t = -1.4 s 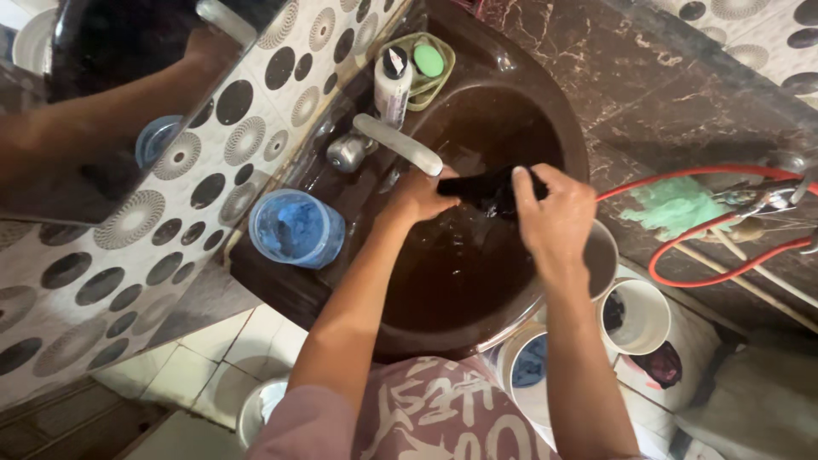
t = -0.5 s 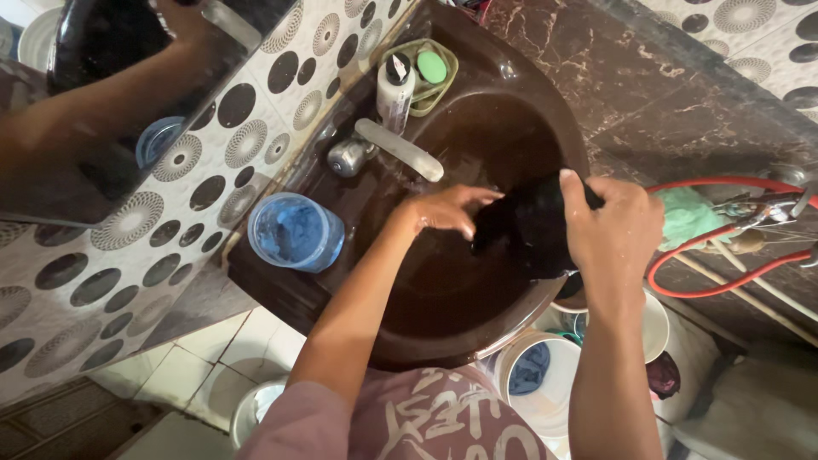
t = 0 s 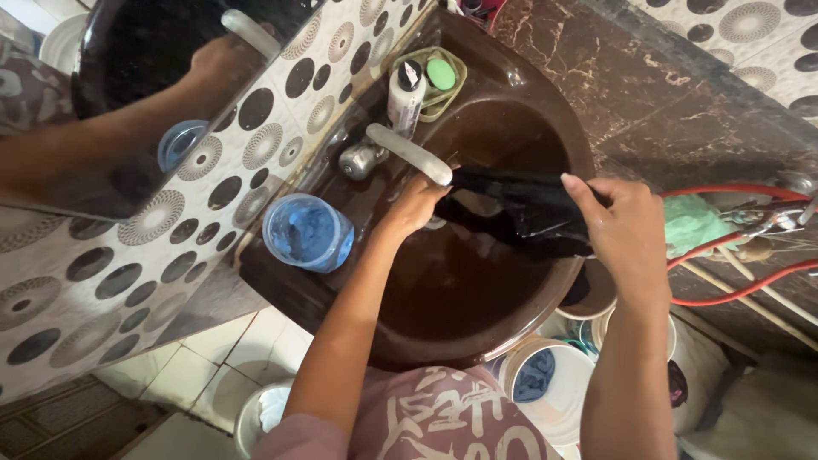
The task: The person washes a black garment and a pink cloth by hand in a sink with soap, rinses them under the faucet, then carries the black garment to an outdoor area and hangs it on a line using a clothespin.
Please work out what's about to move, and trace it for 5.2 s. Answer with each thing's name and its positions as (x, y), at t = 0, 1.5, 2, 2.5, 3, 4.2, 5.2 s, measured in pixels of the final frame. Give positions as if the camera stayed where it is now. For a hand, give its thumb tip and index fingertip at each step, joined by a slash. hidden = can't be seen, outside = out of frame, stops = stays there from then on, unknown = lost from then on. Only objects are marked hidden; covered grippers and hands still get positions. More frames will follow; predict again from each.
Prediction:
black garment: (524, 212) (501, 235) (476, 242) (516, 221) (465, 223) (419, 187) (454, 193)
left hand: (448, 186)/(457, 170) (506, 196)/(515, 193) (529, 180)/(493, 203) (441, 267)/(418, 232) (423, 203)/(455, 200) (422, 175)/(440, 169) (428, 181)/(460, 177)
right hand: (569, 181)/(588, 199) (546, 210)/(541, 195) (522, 225)/(493, 236) (574, 196)/(590, 192) (519, 184)/(512, 187) (402, 175)/(408, 170) (433, 185)/(445, 171)

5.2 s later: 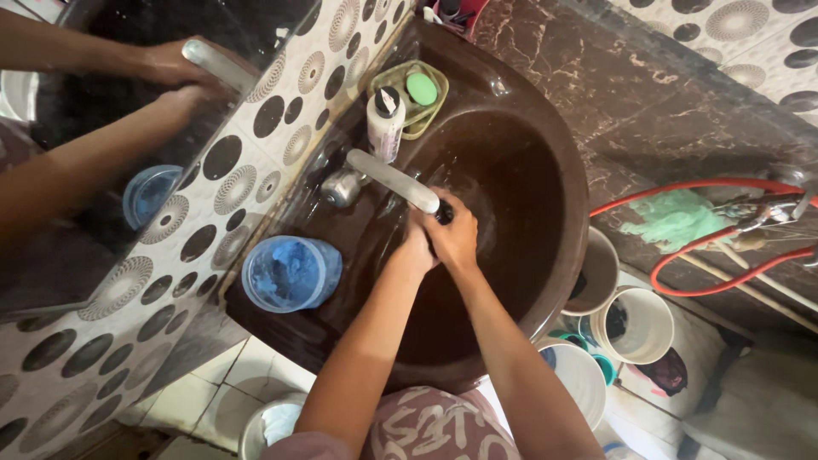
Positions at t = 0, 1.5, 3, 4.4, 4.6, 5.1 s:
black garment: (442, 213) (453, 204) (414, 237) hidden (399, 219) (448, 210)
left hand: (415, 200)/(447, 195) (461, 206)/(444, 202) (382, 195)/(424, 189) (429, 209)/(428, 213) (432, 210)/(431, 215) (446, 202)/(436, 209)
right hand: (420, 209)/(431, 192) (496, 221)/(481, 214) (394, 214)/(393, 200) (388, 234)/(394, 225) (404, 206)/(397, 207) (412, 247)/(400, 231)

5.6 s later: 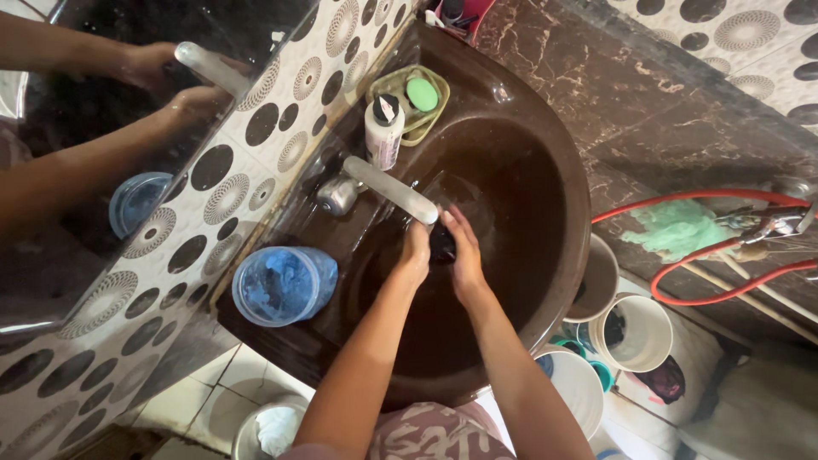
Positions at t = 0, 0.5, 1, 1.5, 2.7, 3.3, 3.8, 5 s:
black garment: (441, 241) (423, 230) (422, 236) (440, 241) (409, 227) (409, 225) hidden (464, 246)
left hand: (425, 209)/(438, 205) (426, 216)/(429, 203) (405, 210)/(423, 201) (453, 244)/(446, 230) (392, 217)/(413, 213) (407, 199)/(447, 214) (418, 198)/(441, 214) (433, 245)/(423, 216)
right hand: (452, 219)/(449, 207) (399, 221)/(408, 210) (441, 201)/(433, 208) (509, 204)/(488, 200) (386, 244)/(402, 220) (374, 228)/(394, 216) (408, 210)/(411, 211) (493, 212)/(487, 228)

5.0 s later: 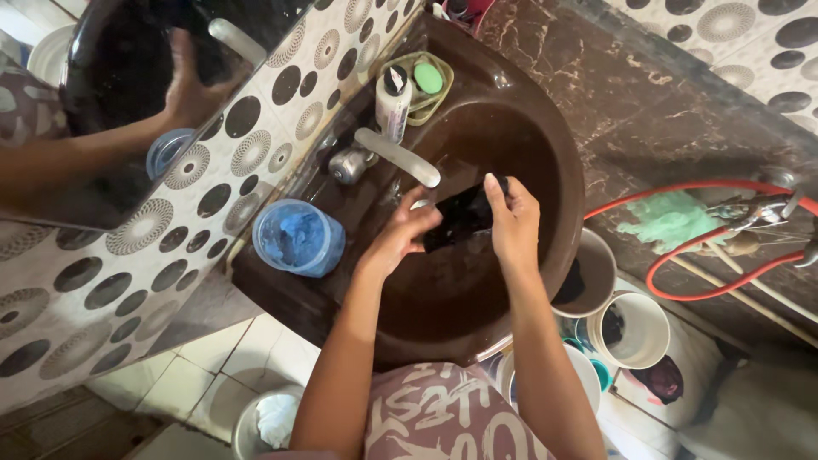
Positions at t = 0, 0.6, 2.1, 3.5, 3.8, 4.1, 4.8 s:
black garment: (463, 215) (490, 208) (446, 223) (433, 221) (436, 205) (445, 186) (412, 202)
left hand: (434, 214)/(425, 192) (467, 222)/(456, 208) (339, 181)/(335, 168) (416, 206)/(435, 196) (441, 217)/(435, 190) (450, 212)/(441, 169) (438, 215)/(439, 205)
right hand: (490, 179)/(484, 195) (526, 169)/(535, 169) (582, 253)/(570, 214) (442, 265)/(448, 243) (454, 202)/(482, 182) (432, 176)/(430, 167) (402, 189)/(405, 190)

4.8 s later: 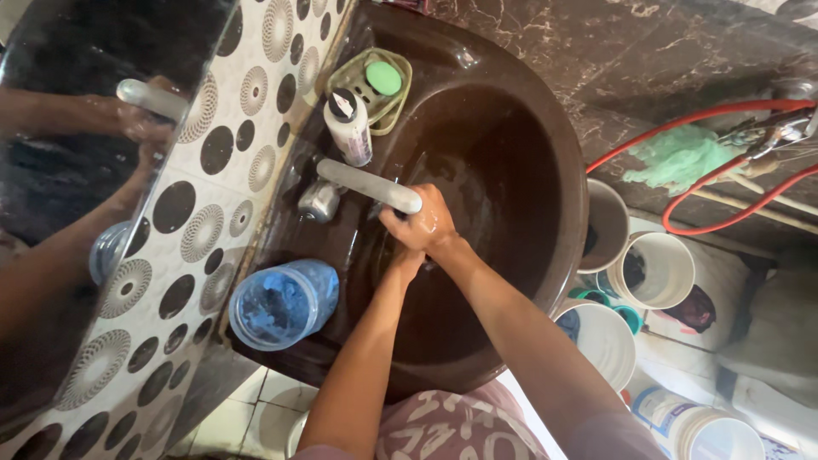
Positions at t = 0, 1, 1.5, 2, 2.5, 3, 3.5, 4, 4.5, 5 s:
black garment: (401, 215) (484, 206) (520, 216) (513, 215) (468, 223) (445, 220) (420, 232) (411, 230) (409, 229) (425, 201)
left hand: (432, 219)/(431, 206) (458, 200)/(463, 180) (445, 146)/(447, 169) (472, 142)/(460, 157) (448, 250)/(458, 192) (428, 225)/(428, 211) (415, 212)/(421, 208) (435, 239)/(433, 226) (413, 212)/(422, 218) (416, 199)/(419, 201)
right hand: (386, 210)/(390, 208) (479, 226)/(491, 193) (542, 201)/(540, 189) (502, 215)/(517, 194) (466, 217)/(465, 206) (459, 195)/(444, 202) (430, 209)/(421, 203) (388, 224)/(386, 197) (376, 204)/(392, 189) (420, 180)/(420, 171)

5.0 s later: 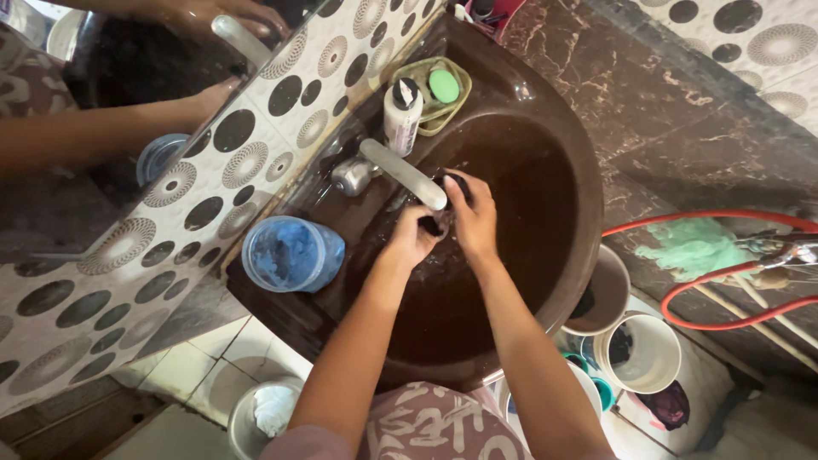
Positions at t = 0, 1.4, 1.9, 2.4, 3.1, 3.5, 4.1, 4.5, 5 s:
black garment: (445, 207) (473, 196) (419, 212) (453, 214) (504, 217) (432, 226) (422, 251) (429, 242) (460, 209)
left hand: (436, 203)/(439, 207) (462, 230)/(457, 192) (438, 240)/(437, 218) (458, 232)/(449, 196) (475, 216)/(493, 193) (406, 214)/(438, 209) (419, 209)/(435, 231) (436, 203)/(443, 218) (484, 218)/(463, 195)
right hand: (447, 184)/(449, 177) (459, 193)/(468, 185) (393, 209)/(402, 202) (432, 191)/(435, 195) (533, 214)/(510, 207) (469, 200)/(449, 216) (404, 209)/(403, 201) (413, 174)/(410, 188) (465, 217)/(462, 210)

